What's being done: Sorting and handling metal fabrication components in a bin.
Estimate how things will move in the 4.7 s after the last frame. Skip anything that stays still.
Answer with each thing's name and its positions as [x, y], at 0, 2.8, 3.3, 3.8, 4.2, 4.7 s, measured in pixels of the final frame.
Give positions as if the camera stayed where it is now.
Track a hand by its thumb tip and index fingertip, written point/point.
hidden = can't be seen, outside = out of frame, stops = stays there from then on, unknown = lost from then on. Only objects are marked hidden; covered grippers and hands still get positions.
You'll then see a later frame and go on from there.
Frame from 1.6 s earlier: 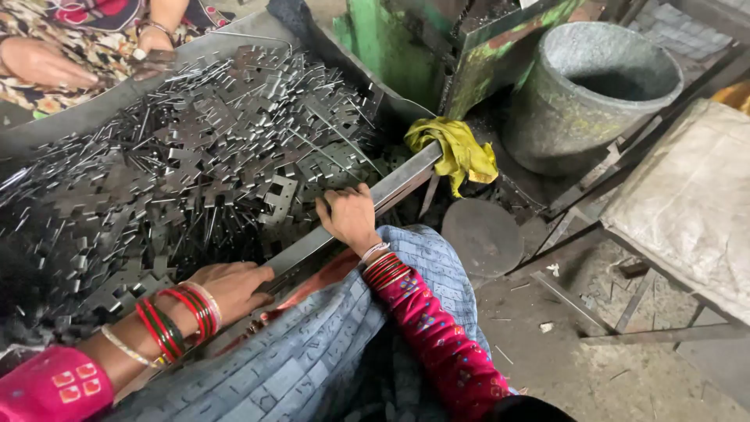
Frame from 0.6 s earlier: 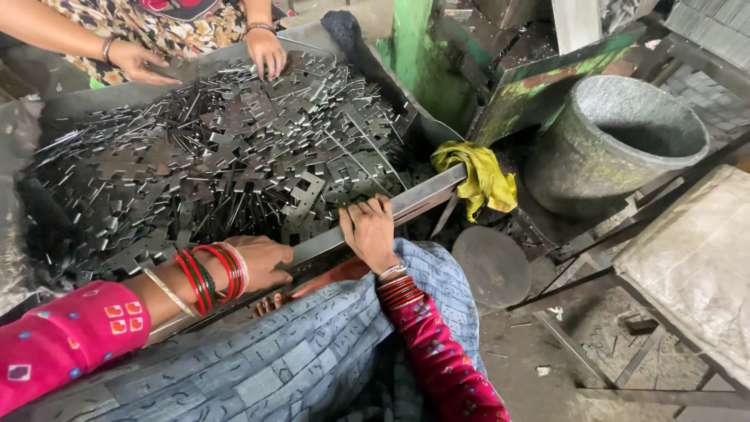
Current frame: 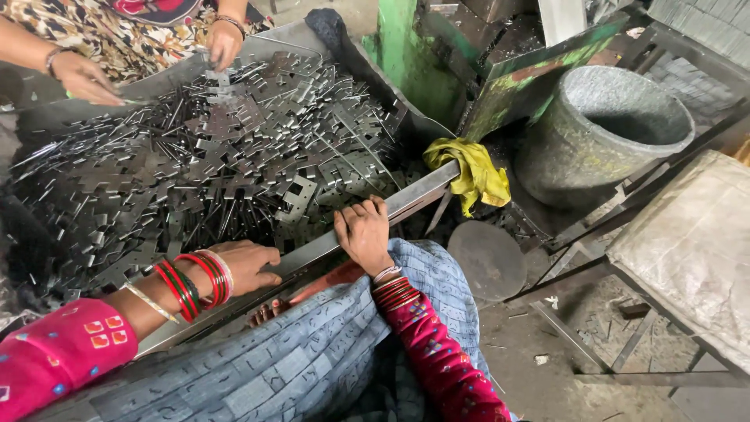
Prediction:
right hand: [335, 213]/[345, 217] [358, 210]/[366, 212] [358, 213]/[361, 211] [355, 211]/[362, 212] [349, 206]/[355, 206] [350, 210]/[356, 210]

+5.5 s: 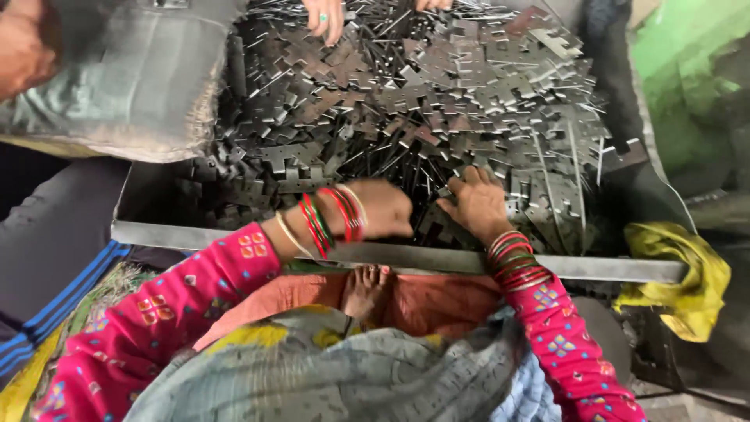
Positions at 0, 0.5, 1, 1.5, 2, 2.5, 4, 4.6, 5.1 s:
notched steel hinge leaf: hidden [502, 170] [361, 202] [363, 191] [468, 178] [366, 139] hidden hidden hidden
notched steel hinge leaf: hidden hidden hidden hidden [318, 135] [355, 146] hidden hidden hidden
notched steel hinge leaf: hidden hidden hidden hidden hidden hidden [306, 134] [355, 174] [84, 56]
notched steel hinge leaf: hidden hidden hidden hidden hidden hidden [348, 158] [360, 171] [94, 56]
left hand: [405, 231]/[389, 225] [319, 165]/[304, 145] [330, 155]/[322, 151] [340, 192]/[342, 175] [314, 118]/[325, 123] [342, 164]/[345, 141] [295, 153]/[284, 140] [362, 183]/[355, 164] [82, 89]/[67, 68]
right hand: [440, 205]/[453, 192] [550, 140]/[496, 141] [377, 204]/[375, 199] [383, 193]/[370, 182] [469, 150]/[457, 154] [440, 158]/[457, 140] [353, 172]/[363, 170] [372, 148]/[356, 148] [394, 156]/[403, 145]

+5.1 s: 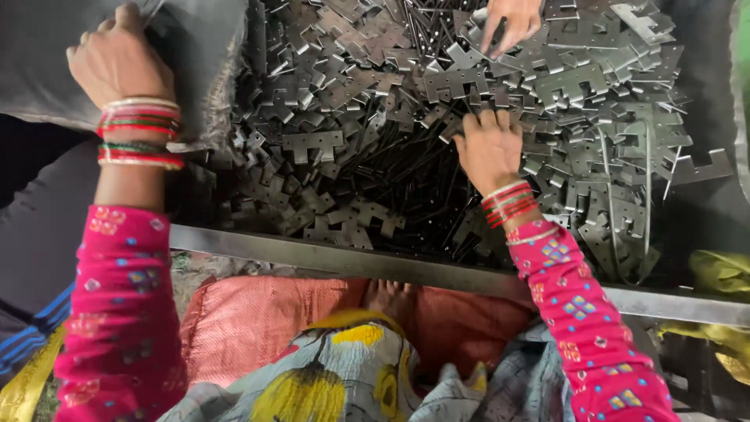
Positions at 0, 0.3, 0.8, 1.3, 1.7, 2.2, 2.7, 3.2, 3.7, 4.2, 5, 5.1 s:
notched steel hinge leaf: [143, 12] [155, 42] [155, 42] [155, 42] [155, 42] [155, 42] hidden hidden hidden hidden hidden hidden
notched steel hinge leaf: [154, 12] [179, 41] [179, 41] [179, 41] [179, 41] [179, 41] hidden hidden hidden hidden hidden hidden
notched steel hinge leaf: hidden hidden [578, 170] [428, 141] [539, 146] [400, 151] [386, 153] [294, 108] [161, 43] stops
notched steel hinge leaf: hidden hidden hidden hidden [306, 97] [388, 150] [374, 161] [278, 115] [136, 46] stops
notched steel hinge leaf: hidden hidden hidden hidden hidden hidden [510, 104] [467, 150] [416, 177] [585, 136] [386, 126] [336, 62]
notched steel hinge leaf: hidden hidden hidden hidden hidden hidden hidden hidden hidden hidden [371, 141] [322, 72]
left hand: [146, 47]/[132, 24] [319, 127]/[325, 115] [348, 146]/[359, 135] [336, 158]/[328, 134] [301, 128]/[309, 94] [386, 174]/[386, 149] [367, 175]/[371, 149] [220, 66]/[224, 39] [331, 151]/[341, 130] [339, 173]/[337, 168] [359, 153]/[367, 125] [303, 106]/[312, 70]
right hand: [458, 139]/[471, 127] [481, 130]/[487, 129] [582, 148]/[567, 126] [448, 146]/[440, 131] [554, 109]/[558, 112] [419, 184]/[419, 151] [539, 115]/[543, 108] [466, 139]/[447, 128] [439, 179]/[430, 172] [554, 124]/[554, 124] [459, 174]/[471, 151] [521, 173]/[543, 148]

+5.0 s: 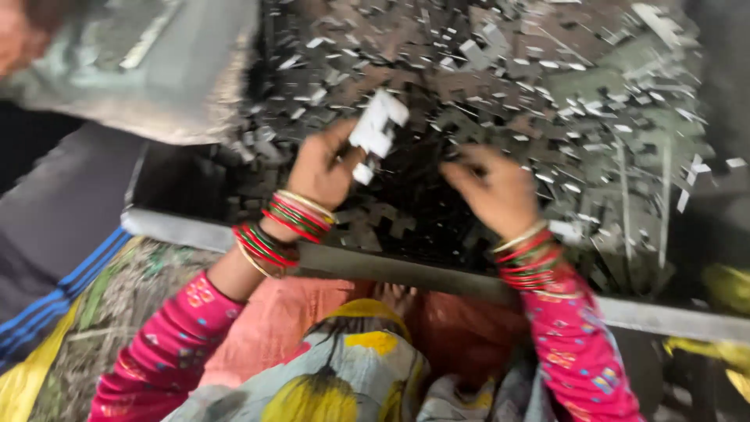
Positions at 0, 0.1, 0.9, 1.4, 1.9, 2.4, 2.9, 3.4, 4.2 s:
notched steel hinge leaf: [384, 122] [334, 57] hidden hidden hidden hidden hidden hidden hidden
notched steel hinge leaf: [369, 137] [320, 67] hidden hidden hidden hidden hidden hidden hidden
notched steel hinge leaf: hidden hidden [559, 160] [520, 156] [424, 212] [491, 187] [435, 180] outside [182, 27]
notched steel hinge leaf: hidden hidden hidden hidden [403, 227] [415, 177] [426, 182] [240, 0] [156, 30]
notched steel hinge leaf: hidden hidden hidden hidden hidden hidden hidden [546, 171] [576, 179]
left hand: [357, 150]/[365, 122] [300, 102]/[310, 65] [381, 184]/[384, 161] [396, 231]/[396, 215] [391, 235]/[390, 221] [414, 198]/[416, 176] [409, 212]/[418, 196] [222, 50]/[224, 29] [379, 227]/[383, 225]
right hand: [457, 170]/[468, 147] [517, 169]/[538, 143] [605, 141]/[610, 130] [503, 166]/[490, 161] [446, 215]/[445, 211] [476, 182]/[460, 171] [508, 171]/[536, 154] [594, 168]/[590, 157] [575, 174]/[553, 155]

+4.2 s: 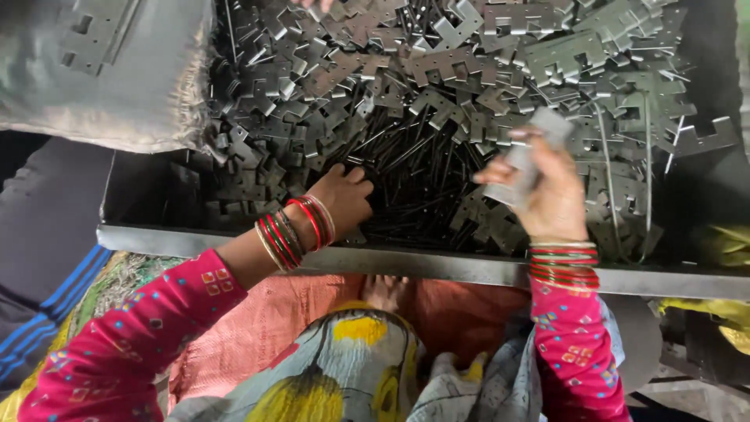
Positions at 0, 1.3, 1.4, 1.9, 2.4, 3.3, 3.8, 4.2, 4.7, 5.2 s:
notched steel hinge leaf: [530, 158] [396, 166] [369, 132] [141, 34] [93, 50] [93, 50] hidden hidden hidden hidden
notched steel hinge leaf: hidden [386, 172] [355, 147] [113, 32] [67, 54] [67, 54] hidden hidden hidden hidden
notched steel hinge leaf: hidden hidden hidden hidden [541, 114] [356, 182] [442, 165] [354, 191] [448, 137] [369, 153]
notched steel hinge leaf: hidden hidden hidden hidden hidden [321, 153] [300, 132] [312, 136] [307, 130] [355, 155]
left hand: [352, 220]/[356, 218] [389, 198]/[385, 151] [344, 159]/[351, 125] [68, 22]/[58, 20] [348, 216]/[352, 207] [294, 139]/[288, 125] [289, 133]/[298, 119] [307, 140]/[310, 126] [301, 130]/[305, 122] [359, 186]/[353, 152]
right hand: [535, 153]/[513, 135] [406, 182]/[403, 154] [423, 166]/[422, 148] [491, 148]/[515, 132] [590, 137]/[586, 120] [368, 196]/[368, 185] [424, 181]/[430, 177] [371, 188]/[369, 181] [423, 151]/[419, 151] [368, 166]/[364, 156]

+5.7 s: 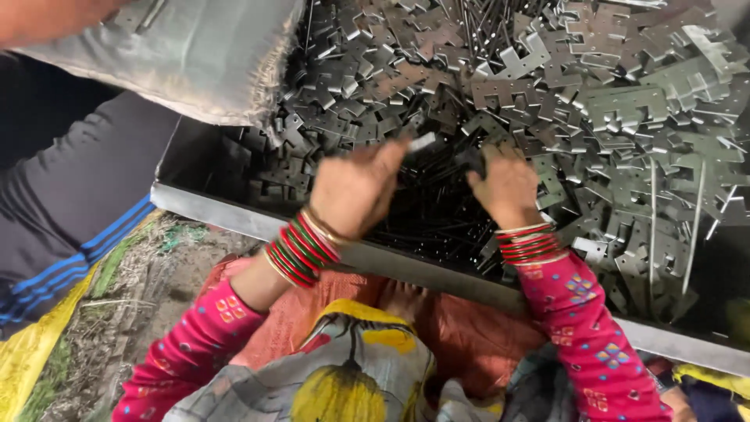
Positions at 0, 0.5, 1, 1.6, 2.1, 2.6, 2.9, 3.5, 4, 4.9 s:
notched steel hinge leaf: [420, 142] [314, 83] [198, 19] [198, 19] [198, 19] hidden hidden hidden hidden hidden
notched steel hinge leaf: [405, 147] [297, 85] [176, 16] [176, 16] [176, 16] hidden hidden hidden hidden hidden
notched steel hinge leaf: hidden [544, 183] [710, 174] [524, 177] [576, 192] [445, 176] [430, 149] [211, 15] [195, 6] hidden
notched steel hinge leaf: hidden hidden hidden [405, 172] [387, 141] [430, 176] [412, 157] [189, 14] [172, 3] hidden
notched steel hinge leaf: hidden hidden hidden hidden hidden hidden hidden hidden [574, 181] [402, 159]
left hand: [385, 167]/[402, 142] [218, 9]/[220, 6] [384, 177]/[376, 167] [384, 155]/[389, 163] [392, 140]/[385, 111] [416, 186]/[427, 158] [398, 168]/[412, 137] outside/[222, 6] [365, 114]/[358, 102] [365, 129]/[363, 96]
right hand: [469, 178]/[486, 153] [557, 187]/[548, 177] [699, 184]/[683, 169] [505, 181]/[515, 176] [570, 171]/[547, 168] [482, 198]/[492, 175] [540, 206]/[548, 185] [557, 209]/[549, 191] [617, 166]/[621, 162] [396, 169]/[407, 159]

